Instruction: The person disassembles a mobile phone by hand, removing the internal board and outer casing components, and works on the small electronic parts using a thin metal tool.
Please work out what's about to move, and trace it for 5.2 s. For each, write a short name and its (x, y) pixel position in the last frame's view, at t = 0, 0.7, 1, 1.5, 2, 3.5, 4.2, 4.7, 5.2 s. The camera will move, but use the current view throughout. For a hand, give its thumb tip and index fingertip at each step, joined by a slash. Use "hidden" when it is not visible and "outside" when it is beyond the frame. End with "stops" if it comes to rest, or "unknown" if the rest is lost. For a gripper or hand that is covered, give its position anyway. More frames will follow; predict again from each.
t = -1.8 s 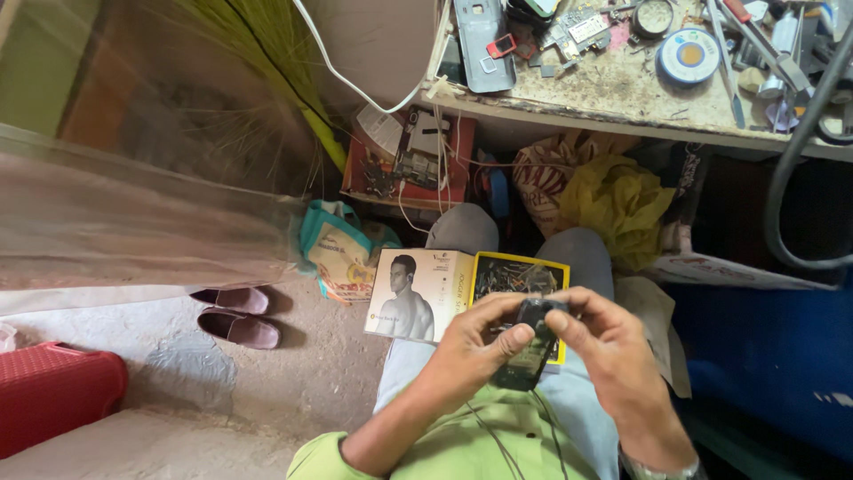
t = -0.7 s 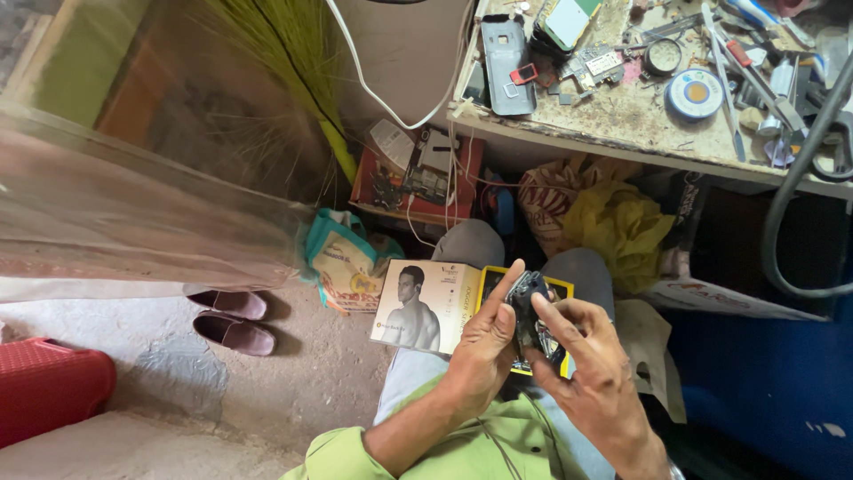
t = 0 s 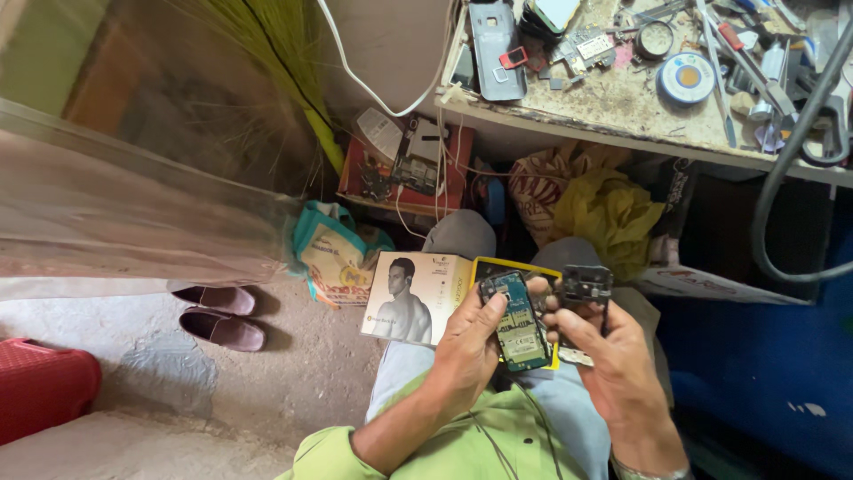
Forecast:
mobile phone body with blue circuit board: (516, 321) (509, 308) (501, 298) (512, 293) (518, 285) (526, 294) (521, 293) (519, 293) (530, 306)
black phone casing frame: (582, 312) (590, 289) (594, 315) (530, 290) (533, 289) (535, 298) (528, 295) (523, 297) (529, 313)
left hand: (498, 295)/(524, 282) (492, 287)/(508, 259) (459, 269)/(497, 245) (497, 297)/(511, 246) (514, 307)/(517, 250) (523, 322)/(524, 258) (522, 319)/(523, 259) (516, 307)/(533, 274) (518, 309)/(528, 294)
right hand: (562, 315)/(559, 294) (582, 285)/(568, 267) (619, 300)/(570, 290) (523, 323)/(529, 279) (526, 326)/(534, 282) (529, 333)/(537, 292) (517, 329)/(526, 292) (519, 329)/(520, 295) (539, 319)/(541, 300)

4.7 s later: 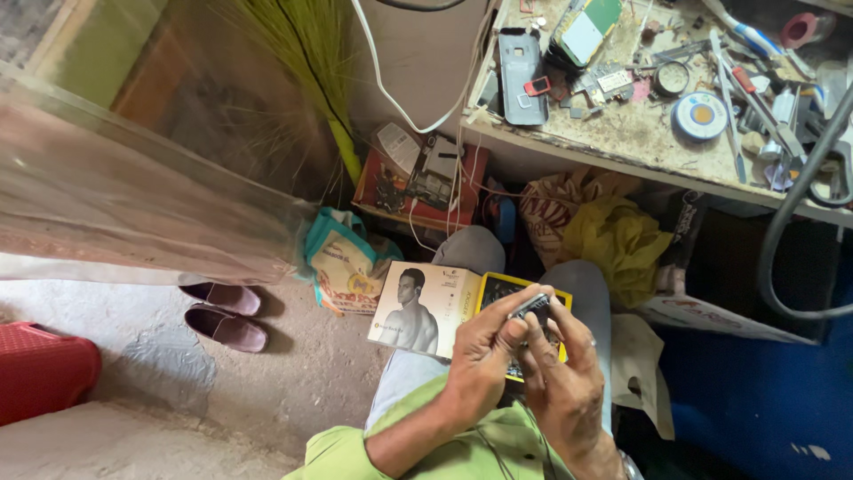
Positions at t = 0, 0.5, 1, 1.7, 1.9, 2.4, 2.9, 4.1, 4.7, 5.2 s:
mobile phone body with blue circuit board: (529, 311) (539, 325) (519, 337) (528, 325) (534, 330) (533, 327) (539, 330) (547, 332) (547, 337) (543, 339)
black phone casing frame: (533, 315) (538, 331) (519, 337) (526, 328) (534, 333) (533, 331) (539, 328) (547, 333) (547, 338) (543, 340)
left hand: (527, 324)/(544, 293) (528, 326)/(539, 312) (520, 318)/(519, 309) (513, 318)/(516, 296) (522, 326)/(526, 315) (505, 319)/(510, 310) (527, 348)/(527, 296) (548, 342)/(548, 322) (548, 324)/(546, 321) (540, 350)/(545, 334)
right hand: (526, 347)/(530, 313) (547, 338)/(550, 319) (532, 346)/(531, 336) (552, 350)/(557, 329) (550, 354)/(557, 320) (554, 349)/(549, 322) (579, 317)/(562, 297) (567, 349)/(569, 321) (560, 352)/(562, 325) (559, 357)/(561, 331)

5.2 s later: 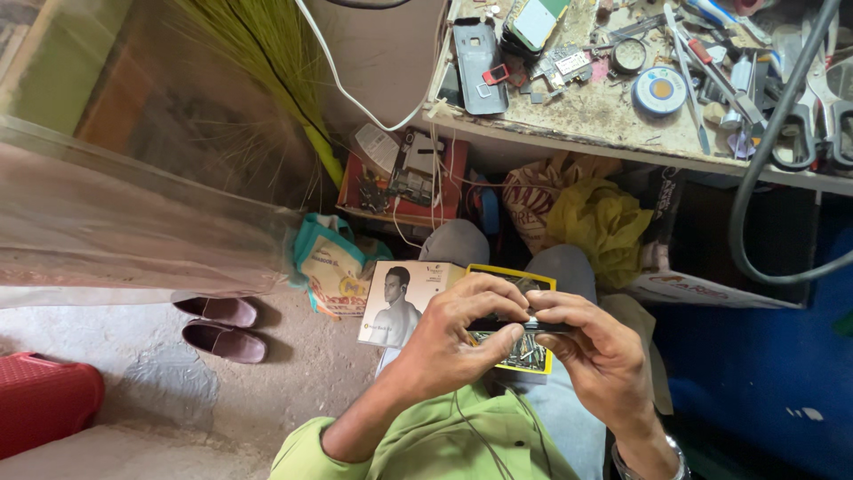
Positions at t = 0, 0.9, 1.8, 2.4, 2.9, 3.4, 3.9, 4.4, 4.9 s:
mobile phone body with blue circuit board: (521, 324) (523, 299) (532, 303) (521, 316) (516, 331) (477, 318) (485, 350) (481, 352) (488, 344)
black phone casing frame: (521, 325) (523, 298) (532, 301) (521, 316) (516, 331) (478, 319) (486, 350) (482, 352) (488, 344)
thin metal pry tool: (686, 77) (686, 77) (686, 77) (686, 77) (686, 77) (686, 77) (686, 77) (694, 62) (702, 207)
left hand: (518, 335)/(521, 319) (483, 316)/(466, 253) (468, 286)/(473, 250) (528, 342)/(514, 279) (517, 322)/(514, 275) (490, 306)/(470, 263) (502, 332)/(483, 290) (490, 340)/(478, 291) (509, 346)/(486, 293)
right hand: (540, 340)/(540, 314) (554, 325)/(558, 298) (556, 335)/(561, 310) (553, 320)/(558, 290) (537, 327)/(541, 285) (542, 325)/(534, 301) (696, 158)/(706, 149) (690, 116)/(698, 99) (619, 227)/(616, 235)

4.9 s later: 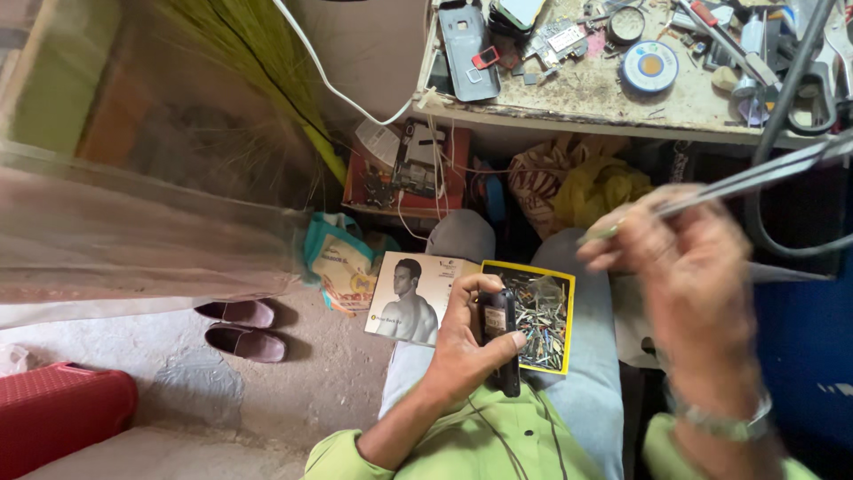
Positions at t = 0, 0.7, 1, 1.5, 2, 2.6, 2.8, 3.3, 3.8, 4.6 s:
thin metal pry tool: (720, 189) (652, 329) (599, 379) (629, 351) (651, 335) (626, 295) (616, 267) (642, 314) (624, 350) (633, 294)
left hand: (523, 341)/(497, 288) (522, 335)/(502, 293) (523, 330)/(500, 293) (511, 330)/(488, 286) (517, 342)/(492, 289) (515, 344)/(501, 296) (521, 347)/(502, 297) (528, 335)/(504, 284) (522, 331)/(499, 287) (512, 325)/(517, 283)
right hand: (632, 215)/(629, 223) (553, 316)/(559, 303) (527, 325)/(543, 317) (544, 317)/(554, 309) (554, 319)/(559, 307) (544, 307)/(542, 300) (552, 291)/(545, 294) (559, 302)/(559, 298) (538, 316)/(550, 311) (563, 290)/(559, 291)

